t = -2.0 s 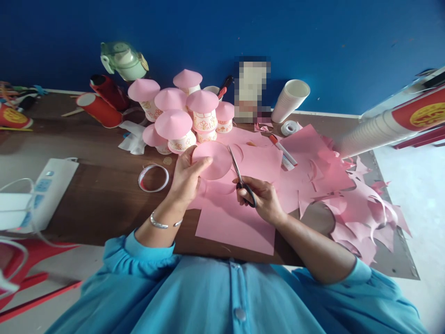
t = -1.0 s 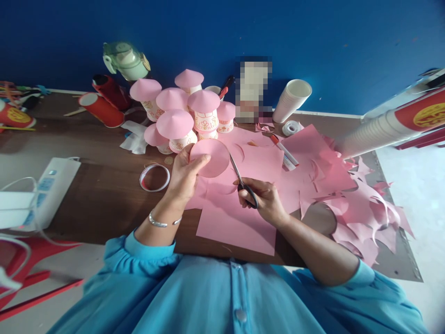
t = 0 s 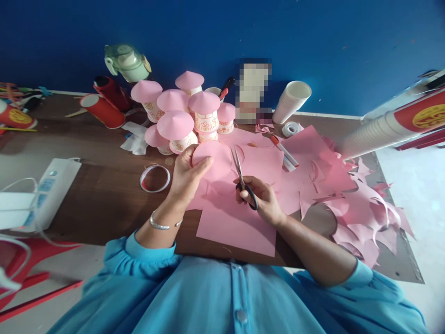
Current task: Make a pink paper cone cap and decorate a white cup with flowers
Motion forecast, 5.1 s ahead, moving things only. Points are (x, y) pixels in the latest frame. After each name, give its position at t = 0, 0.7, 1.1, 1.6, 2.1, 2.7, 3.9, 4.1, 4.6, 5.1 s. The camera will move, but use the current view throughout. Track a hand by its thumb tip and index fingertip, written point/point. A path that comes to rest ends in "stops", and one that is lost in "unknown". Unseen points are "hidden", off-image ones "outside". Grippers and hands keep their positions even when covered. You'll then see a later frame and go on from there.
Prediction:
pink paper circle: (213, 161) (219, 165) (220, 166) (220, 166) (218, 165) (215, 163) (211, 163) (211, 163) (213, 167) (215, 168)
left hand: (214, 158)/(209, 156) (221, 162)/(217, 159) (222, 163)/(218, 160) (222, 164)/(218, 162) (221, 162)/(217, 157) (218, 160)/(214, 156) (217, 158)/(215, 155) (214, 158)/(213, 155) (219, 161)/(217, 161) (221, 163)/(220, 160)

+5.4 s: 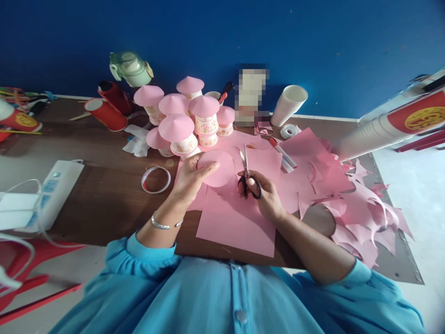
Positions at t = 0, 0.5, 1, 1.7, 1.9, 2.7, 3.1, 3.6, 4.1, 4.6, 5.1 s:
pink paper circle: (216, 168) (230, 168) (232, 175) (230, 169) (232, 172) (232, 172) (220, 160) (227, 165) (226, 166) (227, 166) (221, 159)
black-handled scissors: (247, 174) (254, 171) (254, 170) (258, 166) (255, 169) (254, 168) (253, 183) (247, 192) stops
left hand: (221, 163)/(219, 162) (226, 163)/(219, 177) (221, 159)/(219, 171) (224, 168)/(229, 168) (223, 171)/(235, 174) (233, 173)/(231, 172) (219, 160)/(220, 161) (226, 166)/(229, 162) (225, 168)/(228, 165) (226, 167)/(228, 165) (221, 161)/(222, 157)
right hand: (246, 177)/(238, 176) (244, 182)/(247, 170) (244, 182)/(248, 170) (259, 169)/(250, 166) (248, 180)/(248, 170) (247, 180)/(248, 169) (250, 193)/(245, 184) (243, 205)/(237, 192) (244, 206)/(238, 193) (245, 206)/(238, 193) (247, 202)/(243, 193)

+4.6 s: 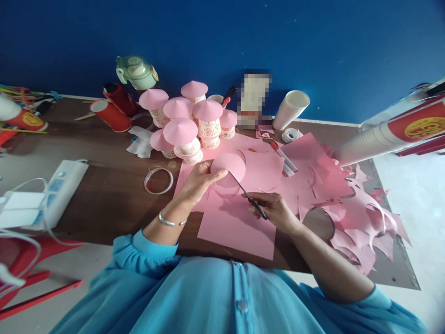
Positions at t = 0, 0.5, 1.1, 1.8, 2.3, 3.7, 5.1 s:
pink paper circle: (229, 170) (224, 162) (231, 168) (232, 172) (237, 165) (240, 184) (229, 192)
black-handled scissors: (248, 197) (250, 195) (280, 175) (289, 176) (283, 184) (288, 195) (288, 195)
left hand: (228, 171)/(230, 168) (223, 165)/(225, 161) (226, 166)/(226, 169) (229, 171)/(225, 167) (233, 174)/(228, 163) (244, 176)/(234, 180) (231, 174)/(221, 178)
right hand: (246, 209)/(239, 196) (248, 205)/(245, 196) (285, 183)/(281, 173) (291, 181)/(289, 166) (285, 181)/(281, 178) (248, 178)/(249, 179) (248, 177)/(244, 169)

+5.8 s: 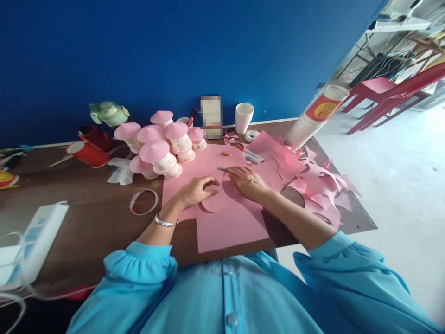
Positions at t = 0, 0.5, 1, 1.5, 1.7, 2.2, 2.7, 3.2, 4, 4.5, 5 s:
white glue tube: (252, 160) (245, 153) (246, 148) (228, 169) (227, 176) (228, 166) (216, 178) (213, 181) stops
small clear glue cap: hidden hidden hidden (216, 171) (216, 180) (203, 172) (205, 165) stops
left hand: (218, 191)/(219, 185) (218, 190)/(218, 184) (218, 187)/(223, 184) (220, 183)/(218, 166) (219, 182)/(220, 176) (206, 175)/(207, 171) (220, 182)/(217, 178) (221, 185)/(216, 181) stops
right hand: (233, 177)/(226, 173) (246, 156)/(242, 154) (248, 152)/(241, 147) (224, 171)/(223, 168) (224, 180)/(223, 176) (237, 163)/(232, 168) (222, 185)/(223, 179) (225, 177)/(223, 186) (225, 176)/(229, 192) (225, 180)/(224, 187) (225, 179)/(226, 191)

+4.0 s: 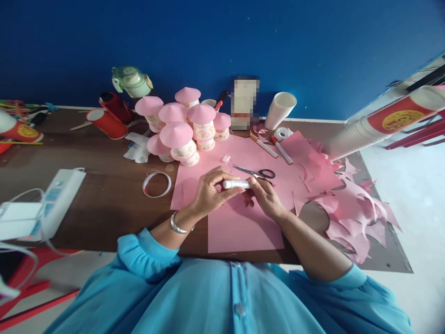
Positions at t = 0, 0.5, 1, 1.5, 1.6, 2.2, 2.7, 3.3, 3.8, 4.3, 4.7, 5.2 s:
white glue tube: (236, 184) (237, 183) (237, 185) (269, 171) (258, 177) (273, 203) (237, 186) (236, 185) (249, 176) (236, 184) (246, 182) (233, 186)
left hand: (244, 188)/(239, 182) (242, 188)/(239, 181) (244, 190)/(239, 183) (227, 195)/(232, 193) (225, 202)/(231, 200) (222, 203)/(226, 201) (222, 200)/(228, 197) stops
right hand: (250, 178)/(248, 195) (251, 183)/(244, 188) (249, 181)/(245, 193) (269, 170)/(270, 168) (257, 176)/(258, 174) (268, 207)/(276, 194) (233, 188)/(234, 185) (235, 187)/(234, 186) (245, 178)/(245, 176) (234, 187)/(234, 185) (245, 183)/(243, 180) (231, 188)/(230, 186)

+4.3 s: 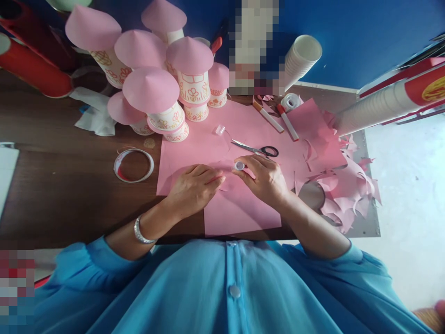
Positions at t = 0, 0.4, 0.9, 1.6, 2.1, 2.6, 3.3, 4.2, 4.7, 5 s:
white glue tube: (238, 166) (250, 163) (235, 168) (240, 167) (253, 153) (230, 168) (263, 154) (247, 157) stops
left hand: (219, 184)/(224, 179) (218, 183)/(224, 180) (219, 183)/(224, 179) (218, 183)/(224, 180) (218, 184)/(224, 181) (219, 182)/(223, 179) (227, 176)/(228, 159) (249, 162)/(248, 151) stops
right hand: (235, 168)/(234, 167) (248, 164)/(245, 160) (231, 170)/(229, 167) (238, 169)/(235, 167) (250, 156)/(246, 148) (227, 169)/(225, 167) (279, 147)/(267, 143) (264, 161)/(255, 156) (261, 168)/(257, 153) (266, 159)/(252, 160)

